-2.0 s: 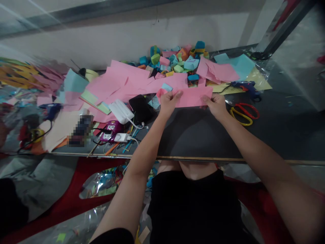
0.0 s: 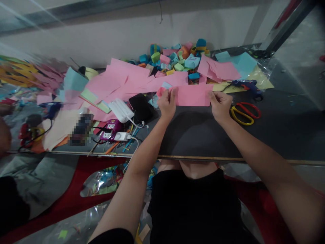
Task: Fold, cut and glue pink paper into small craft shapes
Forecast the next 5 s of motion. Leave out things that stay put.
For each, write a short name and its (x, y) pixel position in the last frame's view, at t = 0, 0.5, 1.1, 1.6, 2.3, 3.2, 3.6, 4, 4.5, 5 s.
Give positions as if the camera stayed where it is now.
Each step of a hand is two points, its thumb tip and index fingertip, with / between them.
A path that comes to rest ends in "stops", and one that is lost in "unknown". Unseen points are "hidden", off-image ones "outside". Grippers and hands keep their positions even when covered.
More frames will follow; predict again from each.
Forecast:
pink paper strip: (192, 96) (193, 95) (192, 95) (194, 94) (197, 98) (193, 89) (197, 99) (195, 106) (196, 104) (197, 93)
left hand: (173, 87)/(171, 98) (172, 84)/(169, 101) (182, 93)/(177, 84) (187, 101)/(190, 100) (194, 105)/(196, 104) (185, 98)/(186, 97) (187, 94)/(187, 90) (190, 94)/(188, 99) (192, 95)/(185, 105) (189, 96)/(188, 92)
right hand: (209, 91)/(210, 102) (208, 91)/(210, 102) (205, 90)/(206, 99) (207, 89)/(208, 96) (198, 105)/(198, 103) (204, 94)/(205, 92) (197, 98)/(196, 101) (193, 104)/(192, 106) (193, 102)/(194, 105) (194, 100)/(195, 104)

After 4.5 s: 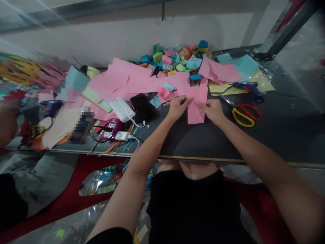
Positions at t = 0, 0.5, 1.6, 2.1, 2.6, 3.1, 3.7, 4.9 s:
pink paper strip: (197, 105) (198, 94) (200, 104) (195, 99) (201, 90) (197, 89) (197, 96) (191, 89)
left hand: (193, 96)/(186, 105) (191, 97)/(190, 93) (197, 102)/(198, 101) (186, 92)/(187, 95) (196, 100)/(194, 103) (192, 96)/(189, 100) (195, 102)/(192, 105) (185, 96)/(183, 99)
right hand: (194, 103)/(195, 106) (195, 101)/(197, 105) (199, 102)/(197, 104) (202, 93)/(202, 100) (208, 88)/(208, 98) (210, 90)/(210, 91) (205, 105)/(202, 101) (220, 94)/(218, 89)

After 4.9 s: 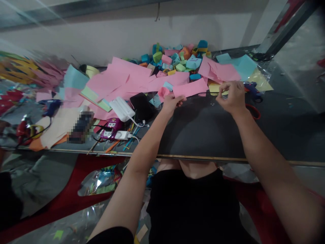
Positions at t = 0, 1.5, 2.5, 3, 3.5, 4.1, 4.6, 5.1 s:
pink paper strip: (190, 89) (198, 98) (198, 98) (198, 99) (199, 90) (197, 95) (197, 96) (195, 104)
left hand: (184, 95)/(183, 98) (194, 104)/(198, 102) (189, 101)/(194, 99) (189, 100)/(194, 99) (194, 100)/(190, 87) (191, 96)/(189, 101) (190, 96)/(190, 95) (190, 97)/(190, 98)
right hand: (219, 94)/(217, 88) (202, 102)/(201, 99) (208, 99)/(209, 97) (215, 94)/(216, 91) (202, 95)/(205, 102) (199, 96)/(203, 102) (201, 98)/(200, 99) (205, 96)/(200, 99)

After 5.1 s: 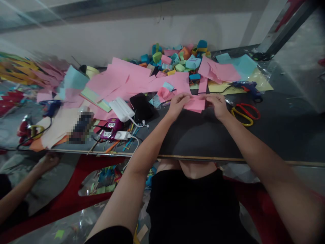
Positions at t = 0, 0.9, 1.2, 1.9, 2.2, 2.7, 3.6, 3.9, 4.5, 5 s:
pink paper strip: (195, 104) (193, 100) (193, 99) (196, 106) (196, 106) (196, 106) (193, 111) (195, 112) (193, 106) (192, 103)
left hand: (190, 97)/(190, 98) (188, 98)/(187, 92) (189, 97)/(187, 92) (194, 103)/(194, 98) (193, 103)/(194, 97) (194, 103)/(194, 97) (193, 101)/(192, 103) (194, 101)/(194, 104) (190, 96)/(184, 106) (187, 93)/(180, 103)
right hand: (204, 96)/(199, 99) (196, 99)/(200, 103) (198, 98)/(200, 104) (198, 97)/(202, 104) (198, 98)/(201, 103) (198, 98)/(199, 102) (195, 103)/(195, 104) (195, 103)/(195, 104) (193, 104)/(194, 105) (190, 110)/(194, 113)

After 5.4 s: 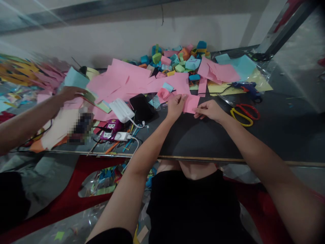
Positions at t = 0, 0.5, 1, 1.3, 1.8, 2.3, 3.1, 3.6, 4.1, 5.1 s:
pink paper strip: (191, 104) (191, 100) (190, 101) (191, 101) (195, 110) (196, 100) (196, 108) (194, 112) (197, 114) (191, 110)
left hand: (188, 92)/(182, 104) (196, 107)/(192, 107) (196, 104)/(191, 105) (196, 107)/(192, 108) (194, 112)/(196, 107) (197, 108)/(199, 102) (194, 102)/(191, 102) (192, 100)/(193, 105) (196, 104)/(195, 106) (189, 99)/(189, 102)
right hand: (190, 111)/(194, 114) (191, 108)/(196, 111) (191, 109)/(195, 112) (196, 103)/(195, 93) (199, 106)/(194, 108) (204, 100)/(196, 101) (194, 102)/(196, 99) (193, 106)/(196, 105) (196, 105)/(204, 98) (198, 103)/(201, 100)

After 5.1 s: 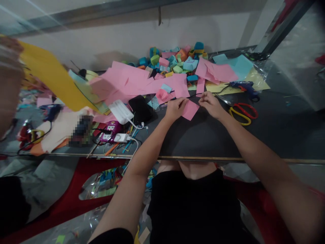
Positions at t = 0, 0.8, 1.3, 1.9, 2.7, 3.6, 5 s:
pink paper strip: (190, 110) (194, 102) (195, 104) (196, 106) (195, 109) (195, 114) (196, 113)
left hand: (188, 99)/(188, 102) (189, 96)/(186, 100) (190, 96)/(189, 99) (190, 100)/(190, 102) (193, 101)/(191, 106) (194, 104)/(191, 110) (192, 101)/(188, 110)
right hand: (197, 104)/(200, 100) (197, 97)/(199, 103) (197, 98)/(198, 100) (196, 98)/(198, 101) (195, 99)/(195, 103) (197, 100)/(204, 97) (210, 104)/(214, 98)

